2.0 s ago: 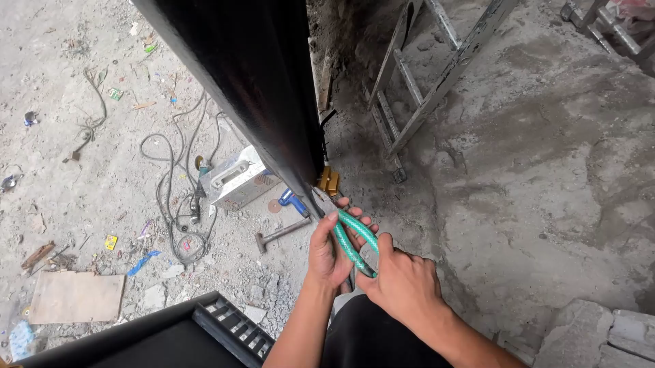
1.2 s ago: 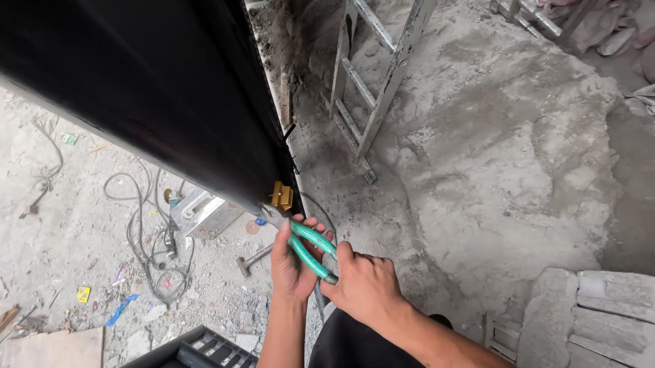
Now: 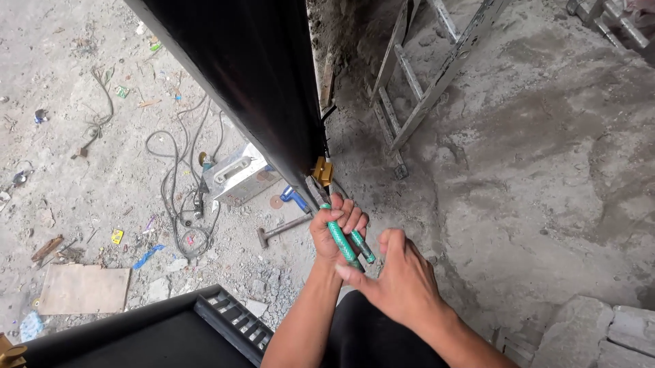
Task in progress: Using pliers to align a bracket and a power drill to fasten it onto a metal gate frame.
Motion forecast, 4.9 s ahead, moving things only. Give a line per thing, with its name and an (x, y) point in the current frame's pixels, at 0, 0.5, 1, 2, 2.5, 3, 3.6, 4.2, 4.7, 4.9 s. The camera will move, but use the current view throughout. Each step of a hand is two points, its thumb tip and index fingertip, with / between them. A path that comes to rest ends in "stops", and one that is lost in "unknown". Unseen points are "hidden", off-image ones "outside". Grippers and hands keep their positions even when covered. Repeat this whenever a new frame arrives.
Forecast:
green-handled pliers: (339, 227) (340, 221) (335, 222) (342, 220) (340, 221) (342, 211) (342, 215) (346, 223) (341, 219) (341, 225)
left hand: (342, 213)/(335, 215) (343, 192)/(341, 202) (336, 219)/(334, 201) (333, 202)/(340, 195) (336, 214)/(333, 216) (344, 180)/(341, 195) (341, 187)/(339, 196) (337, 185)/(345, 205) (333, 180)/(343, 200) (327, 182)/(329, 204)
right hand: (342, 271)/(383, 245) (359, 265)/(375, 245) (344, 274)/(365, 256) (365, 266)/(382, 246) (337, 267)/(368, 249) (371, 245)/(373, 231) (359, 261)/(363, 257) (372, 234)/(353, 269) (358, 257)/(379, 244) (344, 269)/(364, 255)

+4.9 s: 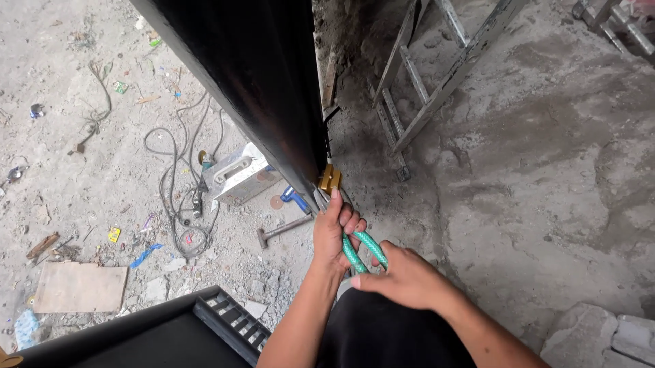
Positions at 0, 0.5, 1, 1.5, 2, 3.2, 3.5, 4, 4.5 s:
green-handled pliers: (351, 235) (347, 229) (350, 241) (344, 234) (346, 239) (349, 230) (354, 228) (385, 274) (432, 272)
left hand: (337, 191)/(339, 213) (342, 198)/(351, 195) (363, 212)/(345, 226) (352, 200)/(353, 226) (340, 208)/(348, 228) (346, 204)/(347, 207) (350, 189)/(348, 212) (384, 274)/(383, 240) (316, 332)/(325, 332)
right hand: (354, 281)/(373, 266) (352, 277)/(357, 277) (363, 265)/(356, 270) (350, 281)/(358, 260) (347, 271)/(355, 272) (356, 276)/(377, 274) (356, 271)/(384, 265) (413, 316)/(418, 302) (443, 283)/(442, 266)

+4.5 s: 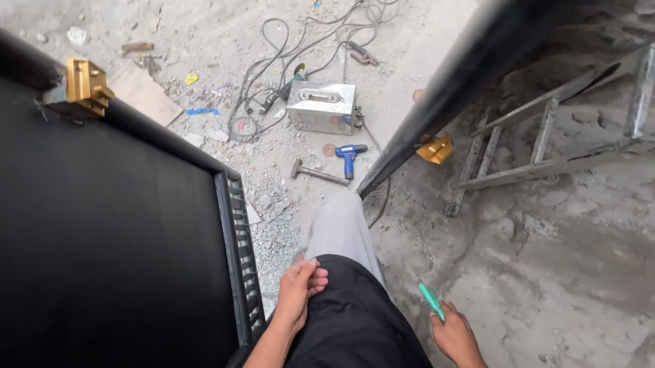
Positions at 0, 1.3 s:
green-handled pliers: (430, 298) (321, 176)
left hand: (315, 262)/(321, 268) (343, 105)/(346, 105)
right hand: (433, 314)/(441, 301) (334, 173)/(342, 174)

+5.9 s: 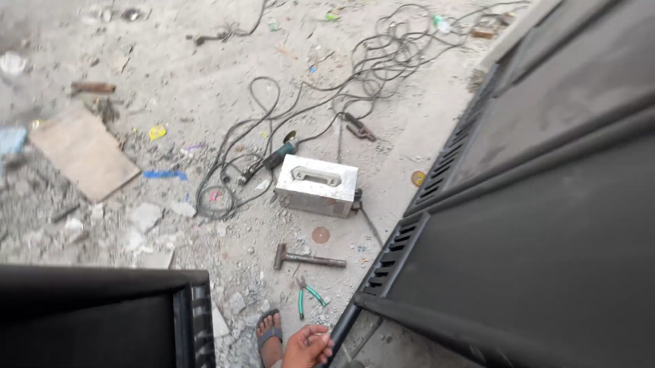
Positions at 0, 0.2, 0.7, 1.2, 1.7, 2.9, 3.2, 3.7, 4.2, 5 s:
left hand: (328, 334)/(327, 330) (365, 331)/(372, 329) outside outside outside outside outside outside outside outside

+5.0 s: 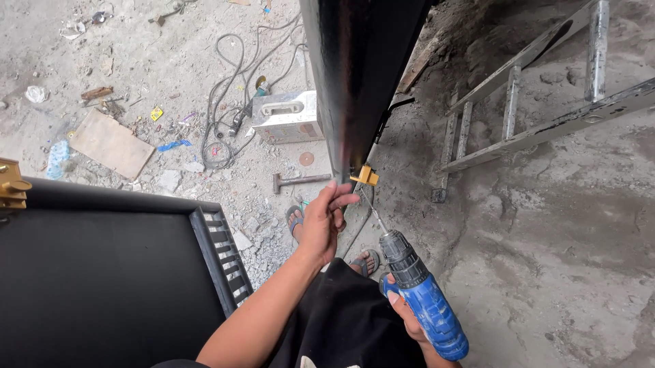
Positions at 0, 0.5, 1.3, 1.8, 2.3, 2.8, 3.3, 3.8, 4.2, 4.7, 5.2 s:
blue cordless drill: (423, 297) (406, 292) (393, 288) (401, 277) (417, 275) (416, 279) (407, 280) (394, 281) (382, 278) (379, 276) (375, 275)
small metal screw: (366, 200) (359, 197) (361, 196) (353, 187) (355, 185) (356, 184) (358, 182) (357, 185) (356, 187) (355, 188) (354, 182)
left hand: (333, 183)/(351, 187) (348, 168)/(360, 183) (358, 171)/(372, 181) (357, 173)/(361, 186) (352, 172)/(361, 174) (352, 171)/(360, 178) (354, 186)/(364, 180) (359, 180)/(362, 189) (355, 168)/(363, 187) (352, 166)/(363, 187) (350, 165)/(367, 186)
right hand: (385, 287)/(387, 285) (380, 281)/(387, 295) (368, 285)/(370, 272) (368, 272)/(367, 260) (381, 277)/(385, 259) (381, 277)/(388, 258) (374, 275)/(381, 256) (402, 257)/(396, 280) (379, 263)/(379, 254) (379, 260)/(382, 252) (376, 258)/(379, 251)

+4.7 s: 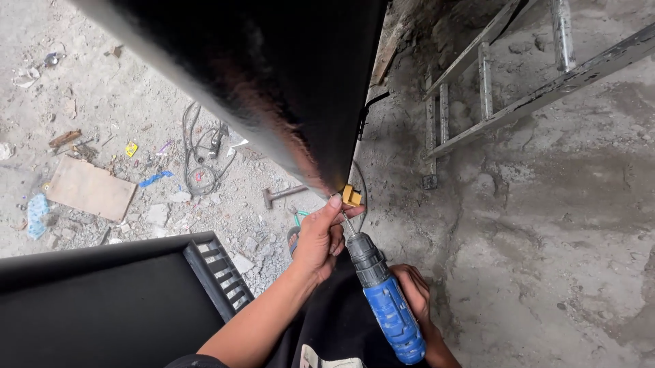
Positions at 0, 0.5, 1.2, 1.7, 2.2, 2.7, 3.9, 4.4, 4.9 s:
blue cordless drill: (386, 301) (381, 300) (369, 302) (363, 302) (362, 300) (359, 297) (348, 308) (387, 321) (368, 316)
small metal screw: (345, 217) (343, 212) (338, 207) (337, 206) (337, 206) (336, 204) hidden hidden hidden
left hand: (337, 196)/(353, 213) (335, 196)/(357, 212) (335, 196)/(354, 215) (334, 199)/(353, 213) (333, 199)/(352, 219) (332, 199)/(353, 215) (329, 208)/(353, 221) (308, 246)/(320, 235) (292, 219)/(298, 199)
right hand: (382, 283)/(384, 274) (379, 282)/(381, 274) (371, 282)/(375, 274) (367, 283)/(370, 273) (365, 282)/(365, 272) (363, 283)/(360, 277) (372, 286)/(371, 277) (400, 304)/(398, 286) (357, 288)/(360, 281)

